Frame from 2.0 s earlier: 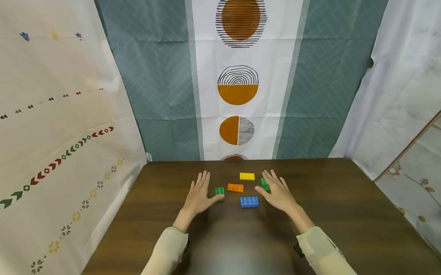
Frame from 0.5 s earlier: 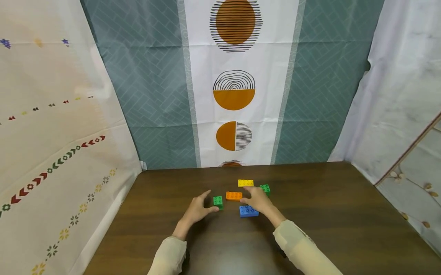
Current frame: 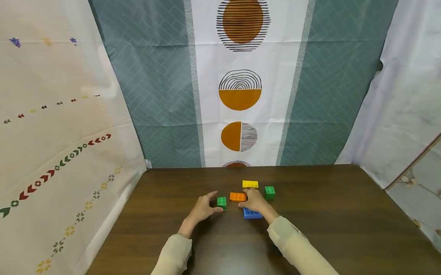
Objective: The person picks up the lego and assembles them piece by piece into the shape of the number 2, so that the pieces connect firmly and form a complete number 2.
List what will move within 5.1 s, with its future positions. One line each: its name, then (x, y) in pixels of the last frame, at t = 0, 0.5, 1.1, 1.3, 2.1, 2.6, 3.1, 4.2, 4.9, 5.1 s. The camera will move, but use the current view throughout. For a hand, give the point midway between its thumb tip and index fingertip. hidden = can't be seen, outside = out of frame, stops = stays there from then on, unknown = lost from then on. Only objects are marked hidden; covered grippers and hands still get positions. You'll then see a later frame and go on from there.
green square lego brick: (222, 202) (223, 204) (223, 203) (221, 203) (223, 192) (216, 191) (225, 213) (235, 229) (238, 232) (240, 232)
orange lego brick: (238, 197) (238, 198) (238, 197) (237, 196) (244, 187) (251, 195) (255, 216) (245, 244) stops
left hand: (218, 201) (221, 203) (221, 204) (220, 203) (222, 195) (216, 193) (225, 215) (236, 232) (239, 234) (239, 234)
right hand: (239, 198) (238, 199) (239, 199) (239, 199) (247, 190) (254, 198) (257, 218) (247, 245) stops

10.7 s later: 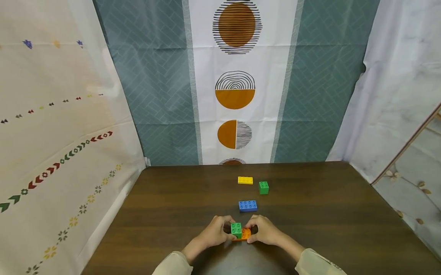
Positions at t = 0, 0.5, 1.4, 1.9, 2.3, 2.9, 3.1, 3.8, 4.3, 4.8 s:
left hand: (235, 234) (235, 233) (236, 233) (235, 233) (235, 234) (236, 233) (236, 233) (242, 205) (245, 209) (244, 209)

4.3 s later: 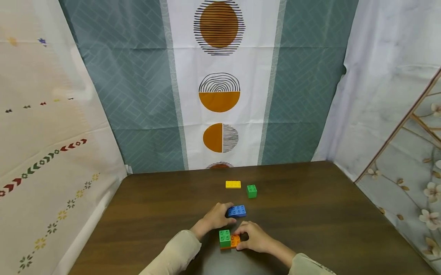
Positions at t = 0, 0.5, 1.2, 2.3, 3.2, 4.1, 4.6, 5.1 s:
blue lego brick: (236, 212) (236, 212) (222, 204) (222, 228) (227, 230) stops
left hand: (233, 214) (232, 215) (218, 207) (217, 231) (224, 233) stops

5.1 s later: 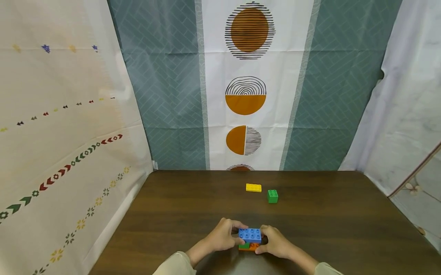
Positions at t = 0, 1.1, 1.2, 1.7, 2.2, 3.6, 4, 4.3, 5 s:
green square lego brick: (273, 196) (273, 196) (273, 196) (273, 196) (273, 196) (267, 201) (262, 207) (259, 215) (256, 225)
right hand: (253, 248) (255, 247) (256, 245) (266, 213) (271, 195) (266, 201) (261, 206) (258, 215) (254, 225)

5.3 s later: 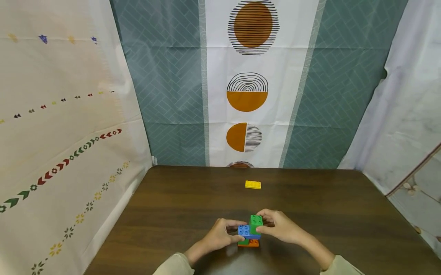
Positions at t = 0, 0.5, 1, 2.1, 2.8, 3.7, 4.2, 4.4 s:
right hand: (253, 224) (252, 227) (252, 229) (252, 229) (252, 228) (252, 229) (261, 222) (264, 209)

